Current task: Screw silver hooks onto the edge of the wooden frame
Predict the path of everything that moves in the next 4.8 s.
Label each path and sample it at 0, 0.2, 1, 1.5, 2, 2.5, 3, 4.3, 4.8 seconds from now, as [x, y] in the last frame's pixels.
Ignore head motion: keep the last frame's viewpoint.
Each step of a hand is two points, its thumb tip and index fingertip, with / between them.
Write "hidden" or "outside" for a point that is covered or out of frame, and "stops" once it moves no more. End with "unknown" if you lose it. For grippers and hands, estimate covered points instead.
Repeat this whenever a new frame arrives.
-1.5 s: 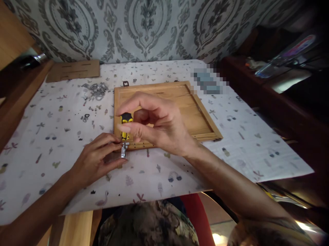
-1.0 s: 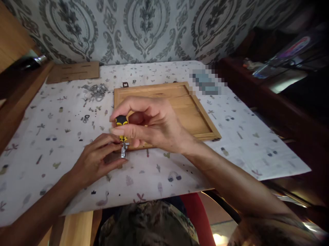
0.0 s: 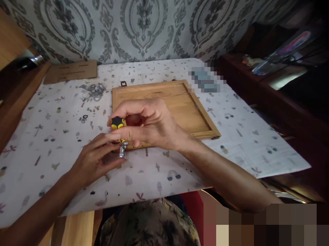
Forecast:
yellow and black screwdriver: [119, 127] [120, 127] [120, 127] [128, 122] [127, 121] [124, 125] [124, 123] [110, 120] [104, 120]
right hand: [105, 136]/[112, 133] [98, 140]/[114, 133] [109, 140]/[110, 132] [120, 122]/[117, 112] [117, 122]/[114, 111] [109, 133]/[124, 126] [110, 129]/[121, 122] [102, 123]/[96, 112] [93, 125]/[89, 114]

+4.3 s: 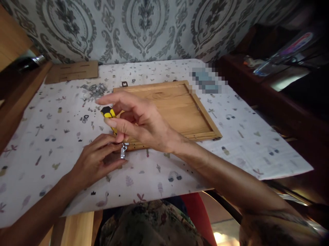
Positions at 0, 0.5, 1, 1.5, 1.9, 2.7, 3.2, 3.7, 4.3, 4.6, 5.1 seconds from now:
yellow and black screwdriver: [112, 120] [106, 120] [111, 119] [112, 121] [115, 122] [123, 120] [120, 121] [120, 124] [120, 126] [121, 130] [123, 130]
right hand: [104, 123]/[98, 112] [95, 126]/[91, 114] [93, 126]/[98, 113] [89, 133]/[105, 120] [97, 133]/[108, 120] [107, 123]/[122, 118] [106, 125]/[120, 124] [103, 133]/[107, 120] [99, 132]/[113, 135] [109, 130]/[105, 128] [103, 125]/[116, 126]

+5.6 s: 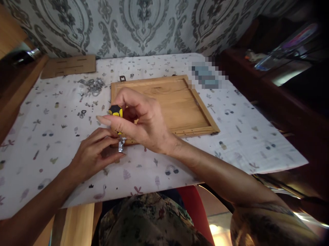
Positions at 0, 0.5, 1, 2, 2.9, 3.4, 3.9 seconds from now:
yellow and black screwdriver: [117, 116] [116, 125] [116, 126] [123, 116] [119, 117] [117, 123] [118, 122]
right hand: [91, 112]/[120, 119] [97, 115]/[102, 120] [104, 120]/[98, 120] [115, 99]/[111, 104] [96, 114]/[120, 116] [103, 114]/[111, 113] [98, 116]/[117, 114]

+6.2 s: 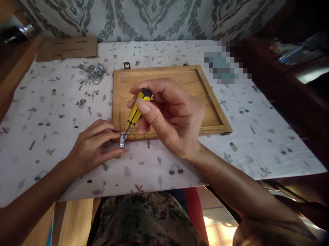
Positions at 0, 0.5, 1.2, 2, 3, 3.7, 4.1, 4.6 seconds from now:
yellow and black screwdriver: [136, 111] [130, 112] [121, 114] [156, 173] [156, 173] [156, 173] [153, 159] [151, 104]
left hand: [125, 149]/[123, 137] [125, 148]/[124, 137] [125, 148]/[124, 139] [125, 150]/[123, 139] [107, 134]/[116, 131] [117, 145]/[119, 134] [117, 141]/[121, 134] [117, 140]/[121, 135]

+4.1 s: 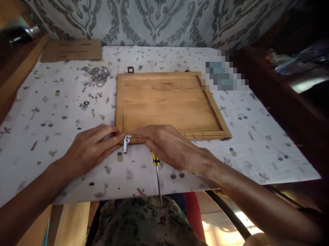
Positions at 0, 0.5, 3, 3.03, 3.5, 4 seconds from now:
yellow and black screwdriver: [156, 163] [159, 111] [129, 115] [128, 115] [129, 115] hidden
right hand: [146, 137]/[131, 137] [153, 100]/[162, 106] unknown

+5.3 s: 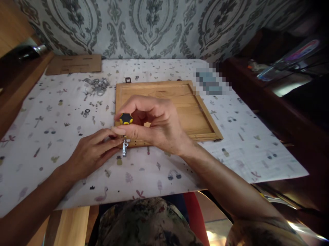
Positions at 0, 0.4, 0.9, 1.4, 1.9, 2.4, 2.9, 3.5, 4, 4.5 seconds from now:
yellow and black screwdriver: [125, 123] [126, 124] [140, 119] [135, 122] [126, 127] [125, 123] [125, 120] [117, 123] hidden hidden
right hand: [109, 131]/[120, 127] [113, 133]/[116, 129] [132, 103]/[135, 110] [124, 113]/[128, 116] [112, 133]/[117, 133] [109, 126]/[118, 128] [111, 123]/[100, 127] [98, 128]/[106, 136] unknown

